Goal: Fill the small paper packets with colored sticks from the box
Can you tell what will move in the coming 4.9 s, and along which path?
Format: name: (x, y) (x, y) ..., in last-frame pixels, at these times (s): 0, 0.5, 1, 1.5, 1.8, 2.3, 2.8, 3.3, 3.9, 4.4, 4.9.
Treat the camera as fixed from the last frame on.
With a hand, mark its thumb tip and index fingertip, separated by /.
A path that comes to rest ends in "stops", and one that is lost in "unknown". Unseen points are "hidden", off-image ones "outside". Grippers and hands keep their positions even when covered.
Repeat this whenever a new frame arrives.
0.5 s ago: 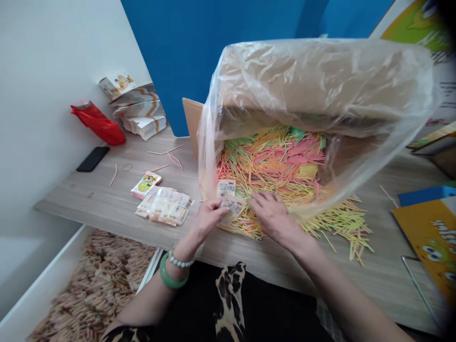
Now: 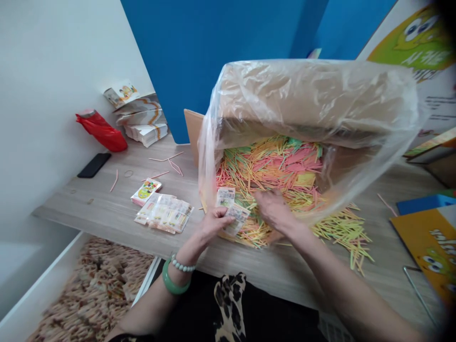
small printed packet: (237, 218) (231, 210) (252, 196) (243, 184) (252, 198) (251, 207) (234, 200) (241, 200) (226, 197) (227, 198) (229, 202)
bunch of colored sticks: (262, 198) (270, 184) (262, 190) (255, 196) (255, 195) (256, 194) (256, 194) (254, 193) (241, 199) (245, 189) (256, 187)
left hand: (238, 220)/(236, 222) (233, 211)/(233, 210) (252, 197)/(259, 195) (244, 185)/(247, 181) (253, 199)/(259, 197) (250, 210)/(245, 213) (238, 200)/(236, 200) (246, 200)/(245, 197) (229, 198)/(231, 191) (230, 198)/(231, 192) (234, 202)/(233, 195)
right hand: (261, 202)/(255, 201) (261, 185)/(259, 187) (242, 197)/(242, 197) (245, 194)/(242, 191) (240, 198)/(240, 197) (239, 198)/(236, 193) (248, 192)/(248, 190) (246, 193)/(249, 189) (235, 201)/(234, 199) (242, 189)/(243, 189) (251, 181)/(254, 180)

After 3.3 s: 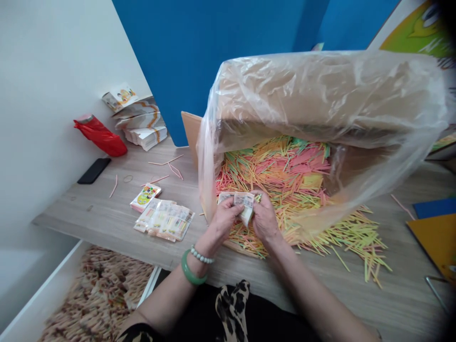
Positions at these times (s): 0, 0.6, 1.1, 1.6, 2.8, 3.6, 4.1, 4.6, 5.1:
small printed packet: (244, 206) (227, 203) (228, 206) (231, 209) (247, 219) (246, 212) (242, 214) (240, 207) (235, 209)
bunch of colored sticks: (257, 199) (244, 204) (248, 194) (260, 192) (276, 192) (257, 197) (249, 203) (244, 201) hidden
left hand: (249, 206)/(248, 203) (230, 205)/(232, 197) (231, 205)/(232, 198) (236, 209)/(235, 201) (252, 212)/(243, 219) (254, 209)/(245, 214) (244, 205)/(241, 220) (242, 197)/(245, 199) (233, 200)/(236, 201)
right hand: (248, 198)/(252, 194) (238, 206)/(236, 204) (244, 194)/(246, 194) (254, 186)/(257, 184) (274, 179)/(277, 181) (256, 188)/(259, 190) (243, 193)/(248, 195) (254, 188)/(249, 185) (242, 208)/(243, 209)

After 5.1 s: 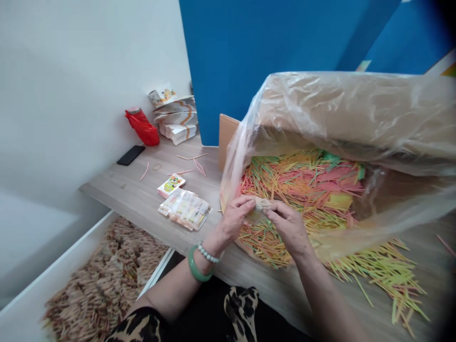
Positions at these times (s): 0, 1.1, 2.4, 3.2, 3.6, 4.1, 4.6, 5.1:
small printed packet: (259, 210) (201, 209) (202, 217) stops
small printed packet: hidden (247, 209) (258, 208) (253, 216) (255, 217) (252, 215) stops
left hand: (260, 201)/(260, 203) (204, 207)/(204, 199) (264, 210)/(258, 212) (259, 216)/(253, 219) (258, 217)/(254, 218) (257, 216)/(252, 217) (253, 214)/(247, 216) (255, 214)/(251, 214)
right hand: (265, 210)/(265, 212) (252, 215)/(258, 217) (286, 225)/(290, 216) (300, 215)/(296, 213) (276, 213)/(278, 213) (275, 212)/(273, 210) (277, 214)/(272, 212) (282, 205)/(278, 207)

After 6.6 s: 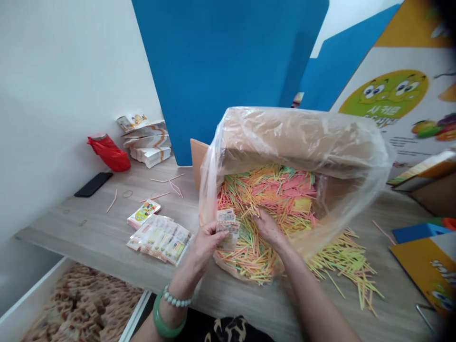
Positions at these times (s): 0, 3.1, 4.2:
small printed packet: (227, 235) (243, 227) (237, 229)
left hand: (232, 232)/(230, 234) (251, 215)/(242, 210) (241, 222)/(240, 225)

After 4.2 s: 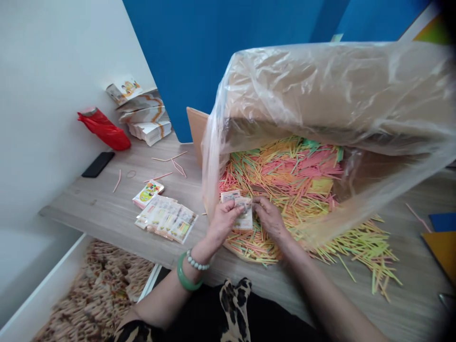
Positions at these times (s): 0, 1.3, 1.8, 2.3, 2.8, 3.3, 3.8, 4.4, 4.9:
small printed packet: (243, 213) (243, 232) (245, 232) (238, 226) (250, 236) (196, 303) (166, 235) (172, 233) (172, 233)
bunch of colored sticks: (256, 202) (264, 205) (260, 212) (246, 220) hidden hidden hidden hidden hidden
left hand: (247, 207)/(246, 209) (260, 219)/(244, 228) (257, 221)/(252, 224) (250, 209)/(253, 211) (247, 215)/(249, 213) (232, 247)/(231, 245) (181, 214)/(182, 209) (194, 227)/(189, 211) (203, 230)/(204, 219)
right hand: (254, 204)/(251, 204) (269, 187)/(268, 188) (263, 193)/(262, 195) (246, 203)/(237, 200) (259, 217)/(259, 221) (229, 244)/(235, 250) (218, 258)/(219, 261) (236, 209)/(241, 205) unknown

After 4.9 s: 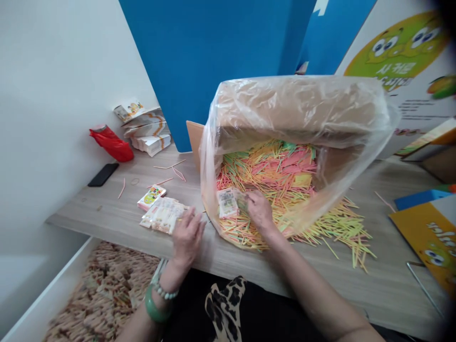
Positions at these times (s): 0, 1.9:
left hand: (204, 220)/(204, 212) (231, 212)/(232, 214)

